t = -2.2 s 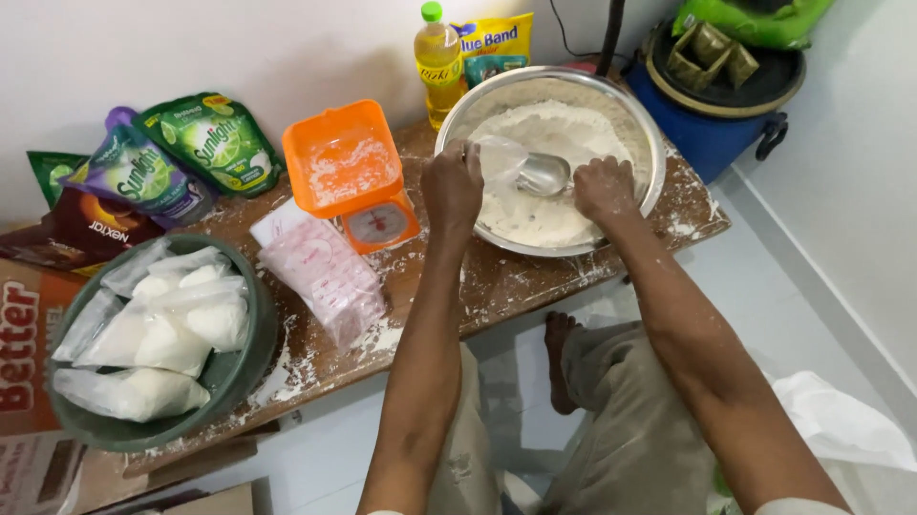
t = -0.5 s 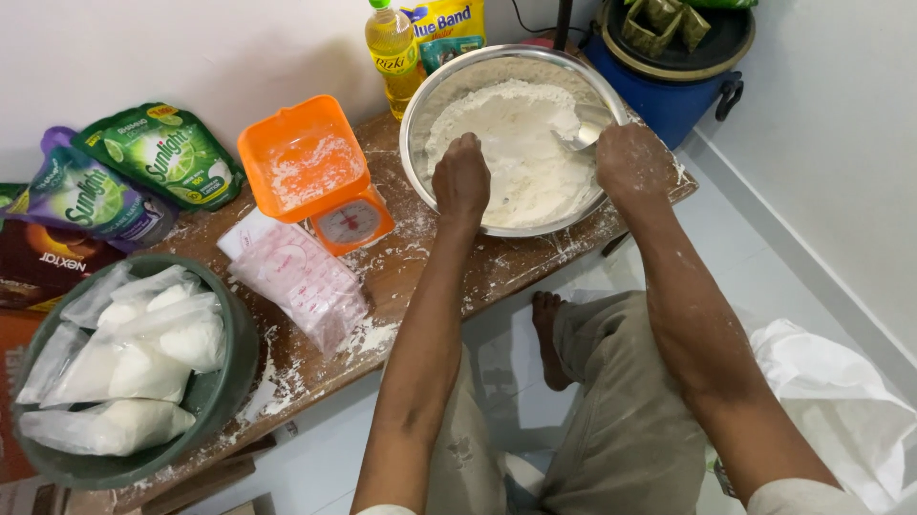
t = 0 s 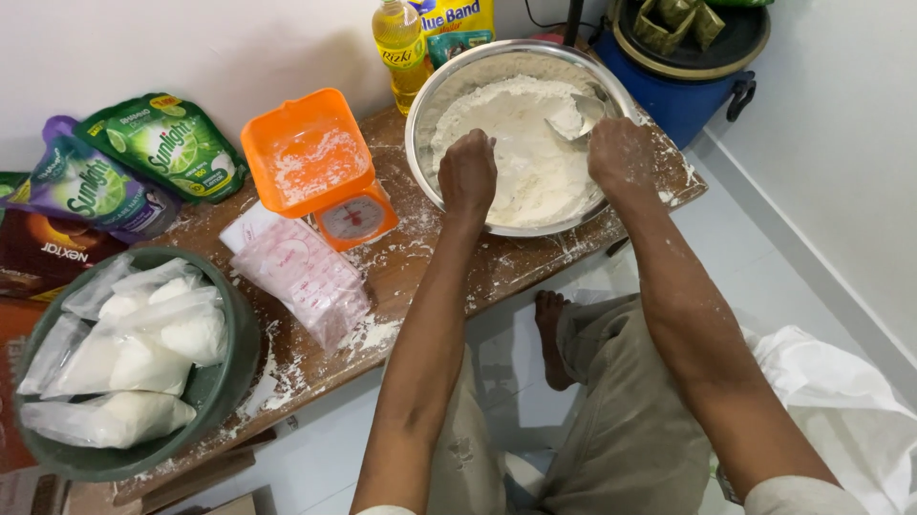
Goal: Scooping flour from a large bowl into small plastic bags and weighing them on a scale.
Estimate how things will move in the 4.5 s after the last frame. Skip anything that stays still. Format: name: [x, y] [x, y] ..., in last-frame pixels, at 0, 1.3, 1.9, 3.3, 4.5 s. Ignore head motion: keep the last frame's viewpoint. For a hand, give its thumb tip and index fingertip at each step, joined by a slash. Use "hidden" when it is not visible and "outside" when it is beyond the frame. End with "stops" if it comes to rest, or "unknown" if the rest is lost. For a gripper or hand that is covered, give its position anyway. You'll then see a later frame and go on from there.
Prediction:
metal flour scoop: [582, 120] [564, 160] [553, 169] [545, 150] [564, 156]
left hand: [488, 141]/[483, 149] [491, 148]/[491, 160] [500, 151]/[500, 160] [498, 151]/[503, 157] [497, 135]/[502, 134]
right hand: [607, 139]/[605, 154] [590, 174]/[596, 173] [580, 178]/[593, 180] [587, 144]/[583, 153] [603, 149]/[602, 159]

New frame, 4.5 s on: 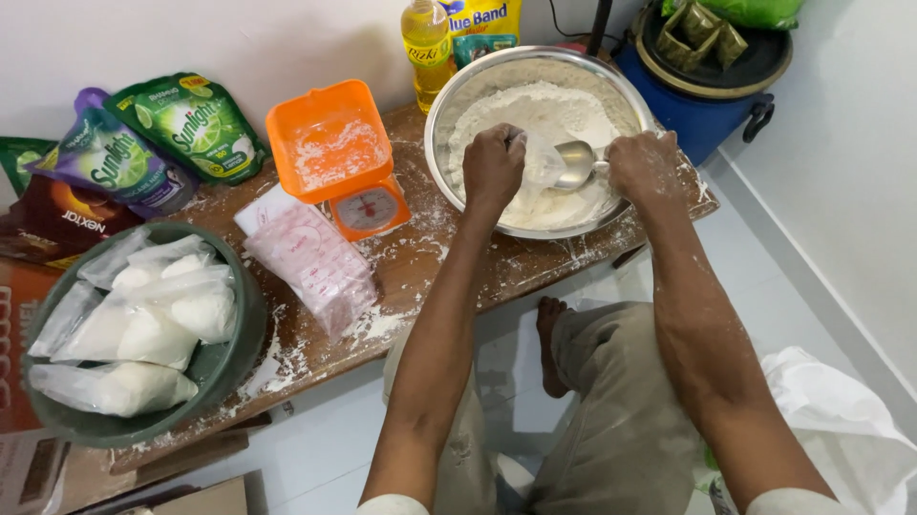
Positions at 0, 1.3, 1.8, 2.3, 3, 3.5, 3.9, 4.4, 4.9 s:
metal flour scoop: [582, 166] hidden hidden hidden [522, 172] stops
small clear plastic bag: [539, 164] [532, 148] [531, 157] [529, 144] [384, 109] [306, 111] [319, 121] [310, 124] [316, 130]
left hand: [520, 140]/[524, 140] [520, 134]/[515, 135] [516, 135]/[518, 119] [509, 122]/[509, 131] [316, 80]/[335, 97] [233, 93]/[257, 111] [268, 103]/[259, 136] [243, 100]/[250, 140] [199, 171]/[223, 171]
right hand: [621, 162]/[619, 172] [553, 157]/[561, 161] [555, 150]/[557, 160] [556, 122]/[555, 129] [390, 60]/[407, 86] [306, 73]/[319, 81] [312, 94]/[333, 100] [299, 79]/[336, 99] [335, 100]/[357, 111]

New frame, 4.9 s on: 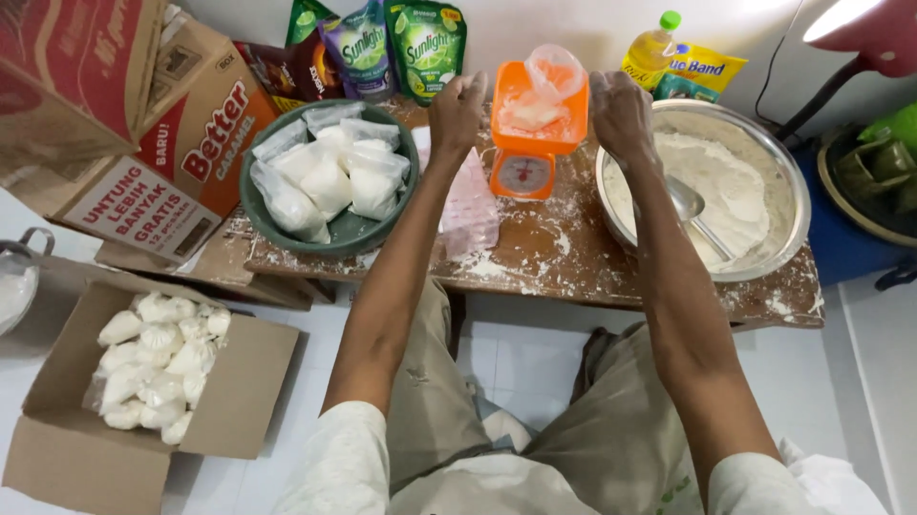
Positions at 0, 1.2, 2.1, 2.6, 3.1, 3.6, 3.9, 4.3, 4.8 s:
small clear plastic bag: [543, 92] [543, 92] [543, 92] [543, 92] [564, 83] [612, 78] [664, 118] [703, 187] [679, 183]
left hand: [481, 78]/[485, 88] [491, 172]/[480, 189] [528, 175]/[518, 190] [533, 86]/[513, 74] [552, 67]/[549, 72] [597, 49]/[604, 34] [661, 91]/[662, 92] [714, 150]/[700, 171] [686, 150]/[678, 170]
right hand: [597, 76]/[601, 94] [619, 174]/[610, 188] [613, 165]/[616, 163] [618, 130]/[615, 134] [584, 79]/[579, 94] [640, 70]/[632, 74] [698, 113]/[684, 128] [744, 185]/[736, 204] [716, 240]/[720, 239]

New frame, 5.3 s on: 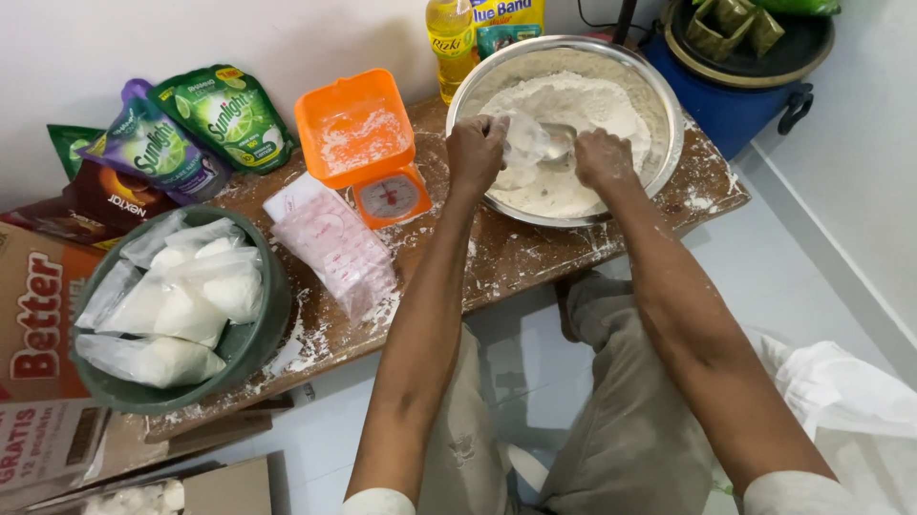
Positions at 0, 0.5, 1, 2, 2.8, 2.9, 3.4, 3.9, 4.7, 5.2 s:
metal flour scoop: [562, 147] [578, 120] [572, 117] [602, 146] [578, 163] [576, 163] [563, 160] [551, 161] [624, 127] [578, 153]
small clear plastic bag: [521, 147] [535, 158] [538, 155] [541, 161] [542, 171] [542, 171] [542, 171] [542, 172] [543, 161] [534, 147]
left hand: [504, 121]/[508, 139] [513, 133]/[518, 152] [517, 132]/[522, 146] [515, 133]/[518, 162] [530, 138]/[531, 147] [532, 143]/[535, 149] [530, 144]/[535, 147] [526, 144]/[527, 150] [523, 139]/[525, 159] [508, 118]/[516, 123]
right hand: [584, 157]/[587, 159] [602, 145]/[602, 146] [596, 143]/[598, 138] [624, 168]/[627, 165] [612, 173]/[613, 171] [608, 167]/[610, 164] [602, 149]/[602, 158] [588, 141]/[591, 150] [658, 134]/[671, 137] [607, 162]/[607, 160]

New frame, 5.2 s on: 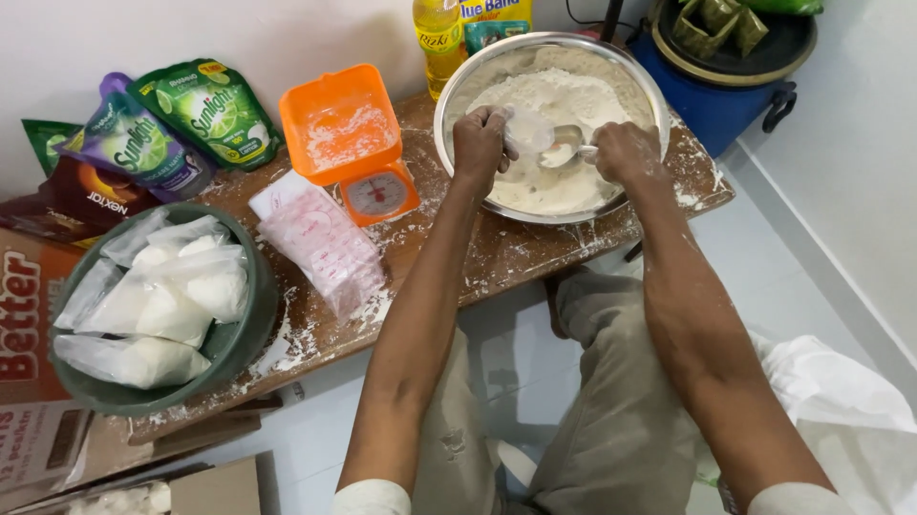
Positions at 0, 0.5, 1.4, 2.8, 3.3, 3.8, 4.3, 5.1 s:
metal flour scoop: [570, 147] [550, 146] stops
small clear plastic bag: [526, 140] [535, 146] [548, 130] [439, 72] [366, 81] [353, 97] [348, 98] [339, 93]
left hand: [500, 111]/[508, 116] [505, 111]/[515, 114] [522, 98]/[531, 104] [370, 37]/[388, 47] [280, 55]/[298, 59] [295, 86]/[303, 93] [258, 85]/[276, 103] [244, 220]/[267, 216]
right hand: [599, 157]/[599, 155] [572, 128]/[589, 141] [557, 121]/[564, 135] [442, 33]/[452, 45] [353, 42]/[356, 54] [328, 71]/[364, 96] [329, 74]/[365, 86] [429, 147]/[441, 168]

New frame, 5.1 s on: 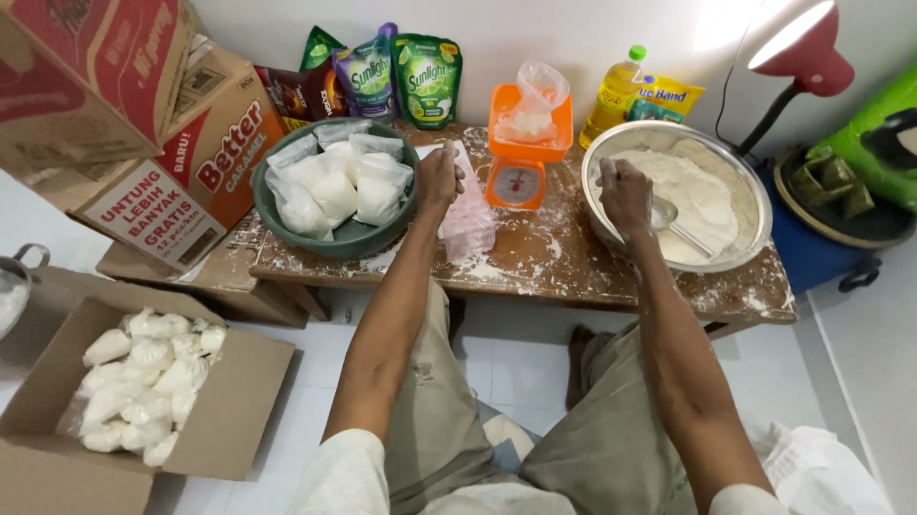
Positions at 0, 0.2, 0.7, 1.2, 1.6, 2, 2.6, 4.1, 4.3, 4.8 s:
small clear plastic bag: [534, 104] [534, 104] [534, 104] [534, 104] [544, 98] [540, 99] [574, 81] [663, 211] [657, 215] [652, 212]
left hand: [446, 145]/[455, 154] [448, 153]/[457, 157] [473, 130]/[485, 145] [523, 59]/[509, 75] [541, 48]/[525, 57] [539, 61]/[543, 74] [566, 42]/[577, 45] [682, 167]/[671, 182] [676, 176]/[663, 191] [673, 173]/[660, 189]
right hand: [604, 160]/[600, 181] [603, 163]/[594, 182] [599, 147]/[595, 151] [596, 98]/[596, 105] [580, 59]/[578, 88] [560, 71]/[563, 90] [604, 52]/[595, 59] [704, 195]/[696, 208] [705, 206]/[717, 215] [704, 229]/[708, 233]

